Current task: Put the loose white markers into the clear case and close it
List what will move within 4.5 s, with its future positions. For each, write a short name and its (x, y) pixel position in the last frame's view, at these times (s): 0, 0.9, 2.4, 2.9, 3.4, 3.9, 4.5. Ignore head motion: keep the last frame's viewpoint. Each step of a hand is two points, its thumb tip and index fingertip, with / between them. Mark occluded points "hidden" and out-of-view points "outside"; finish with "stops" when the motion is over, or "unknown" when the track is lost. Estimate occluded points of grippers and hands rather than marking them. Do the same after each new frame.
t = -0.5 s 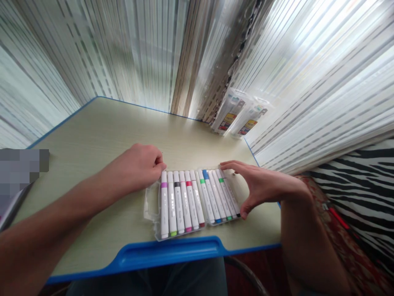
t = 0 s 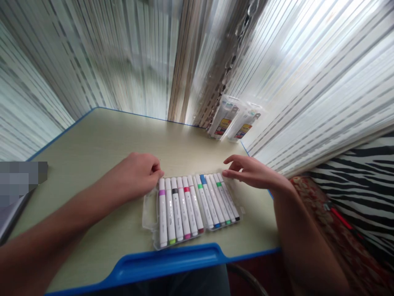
clear plastic marker case: (195, 208) (195, 208) (207, 181) (205, 185) (200, 187) (191, 180) (195, 174)
left hand: (161, 173)/(156, 181) (168, 164)/(165, 165) (173, 165)/(180, 146) (172, 170)/(190, 147) (172, 169)/(187, 143) (177, 162)/(178, 134) (201, 207)/(195, 147)
right hand: (221, 173)/(224, 168) (218, 161)/(223, 170) (236, 143)/(231, 147) (235, 145)/(230, 148) (233, 147)/(226, 148) (228, 163)/(224, 149) (216, 170)/(220, 147)

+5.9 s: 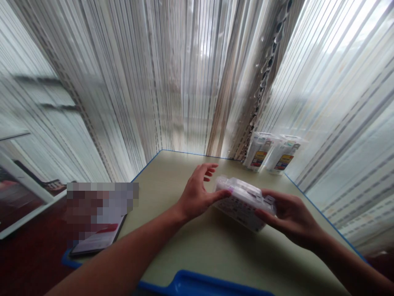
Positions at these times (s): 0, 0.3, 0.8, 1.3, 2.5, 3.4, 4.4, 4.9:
left hand: (234, 195)/(219, 168) (234, 195)/(231, 179) (231, 191)/(229, 178) (229, 188)/(230, 177) (229, 185)/(230, 176) stops
right hand: (255, 215)/(250, 202) (258, 207)/(250, 191) (258, 197)/(253, 181) (258, 196)/(256, 183) (258, 192)/(257, 181) (258, 195)/(256, 183) (258, 195)/(255, 183) (261, 193)/(259, 183)

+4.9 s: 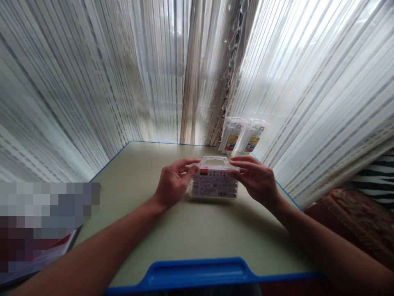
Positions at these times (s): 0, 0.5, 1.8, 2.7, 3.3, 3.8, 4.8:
clear plastic marker case: (214, 180) (214, 181) (215, 174) (215, 172) stops
left hand: (200, 168)/(201, 162) (200, 169)/(200, 163) (192, 164)/(191, 157) (211, 192)/(212, 175) (218, 200)/(211, 171) (219, 201)/(209, 172) (210, 187)/(208, 177)
right hand: (231, 174)/(229, 165) (230, 173)/(228, 165) (227, 173)/(228, 171) (226, 174)/(226, 168) (225, 179)/(224, 168) (224, 181)/(223, 169) (231, 187)/(223, 181)

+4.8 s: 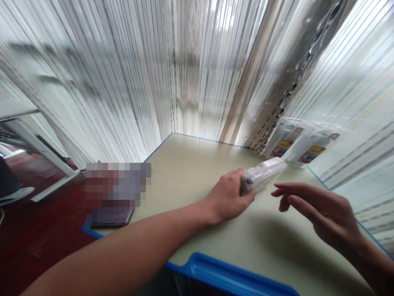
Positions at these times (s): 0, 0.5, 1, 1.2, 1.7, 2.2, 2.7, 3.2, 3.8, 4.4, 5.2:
clear plastic marker case: (262, 176) (258, 175) (253, 174) (252, 173) (252, 174) (252, 175) (253, 171) (250, 170) (253, 168) stops
right hand: (286, 199)/(276, 191) (151, 199)/(150, 183) (184, 179)/(180, 168) (284, 159)/(282, 154) (270, 176)/(259, 174) (263, 189)/(257, 176) (265, 200)/(259, 172) (271, 176)/(256, 175) (276, 173)/(261, 169) (277, 172)/(263, 171) (277, 171)/(263, 172)

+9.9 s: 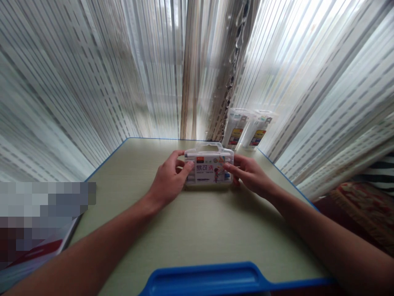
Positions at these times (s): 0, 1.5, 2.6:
left hand: (194, 162)/(190, 156) (195, 161)/(190, 155) (197, 174)/(196, 161)
right hand: (223, 166)/(222, 166) (223, 168)/(222, 165) (224, 179)/(219, 170)

